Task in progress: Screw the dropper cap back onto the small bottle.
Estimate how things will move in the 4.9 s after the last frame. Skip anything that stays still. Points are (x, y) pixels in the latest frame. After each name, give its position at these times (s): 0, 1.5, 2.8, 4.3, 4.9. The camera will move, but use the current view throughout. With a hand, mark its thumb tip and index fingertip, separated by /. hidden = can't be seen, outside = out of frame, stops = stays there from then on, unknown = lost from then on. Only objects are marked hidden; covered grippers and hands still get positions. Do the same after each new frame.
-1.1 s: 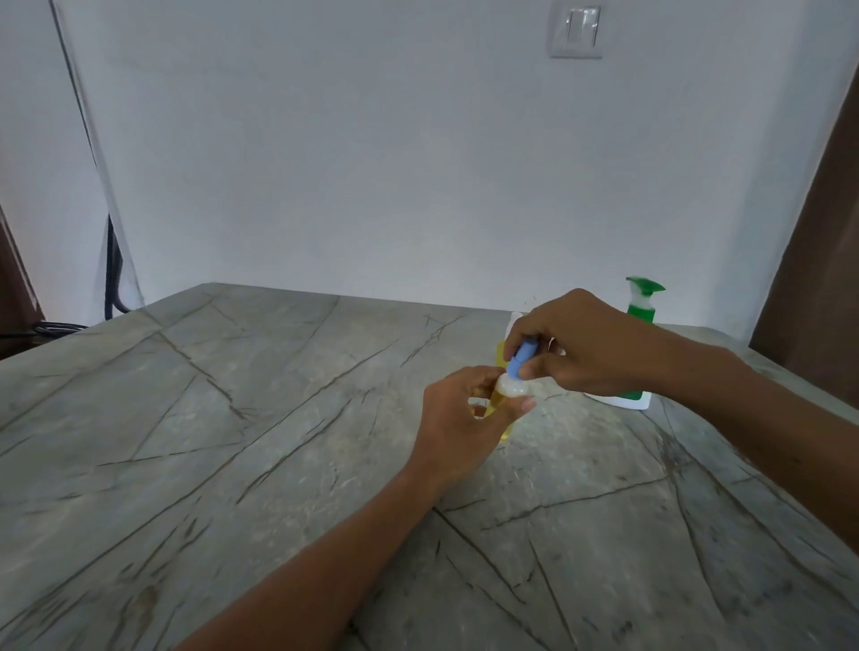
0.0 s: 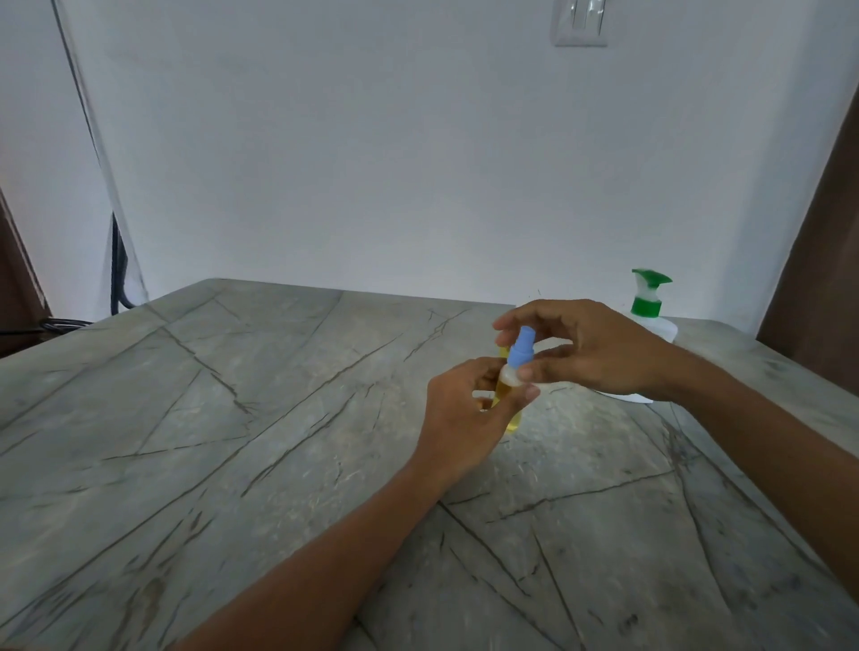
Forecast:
small bottle of yellow liquid: (507, 391) (511, 391) (499, 384) (431, 359) (423, 354)
blue dropper cap: (522, 348) (524, 348) (509, 340) (435, 319) (427, 319)
left hand: (531, 382)/(520, 362) (534, 381)/(518, 357) (521, 374)/(512, 354) (391, 341)/(410, 345) (397, 346)/(415, 351)
right hand: (514, 374)/(498, 327) (510, 373)/(511, 342) (500, 359)/(496, 331) (420, 359)/(438, 346) (412, 361)/(429, 346)

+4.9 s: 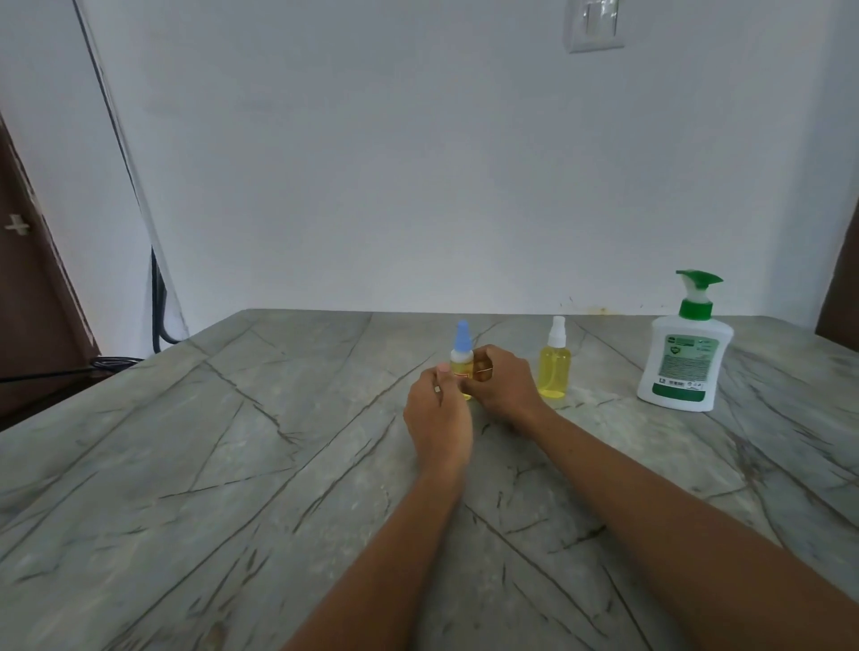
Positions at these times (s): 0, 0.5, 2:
left hand: (437, 367)/(455, 371) (460, 367)/(470, 376) (681, 323)/(666, 301)
right hand: (451, 381)/(467, 364) (534, 366)/(544, 367) (680, 302)/(694, 313)

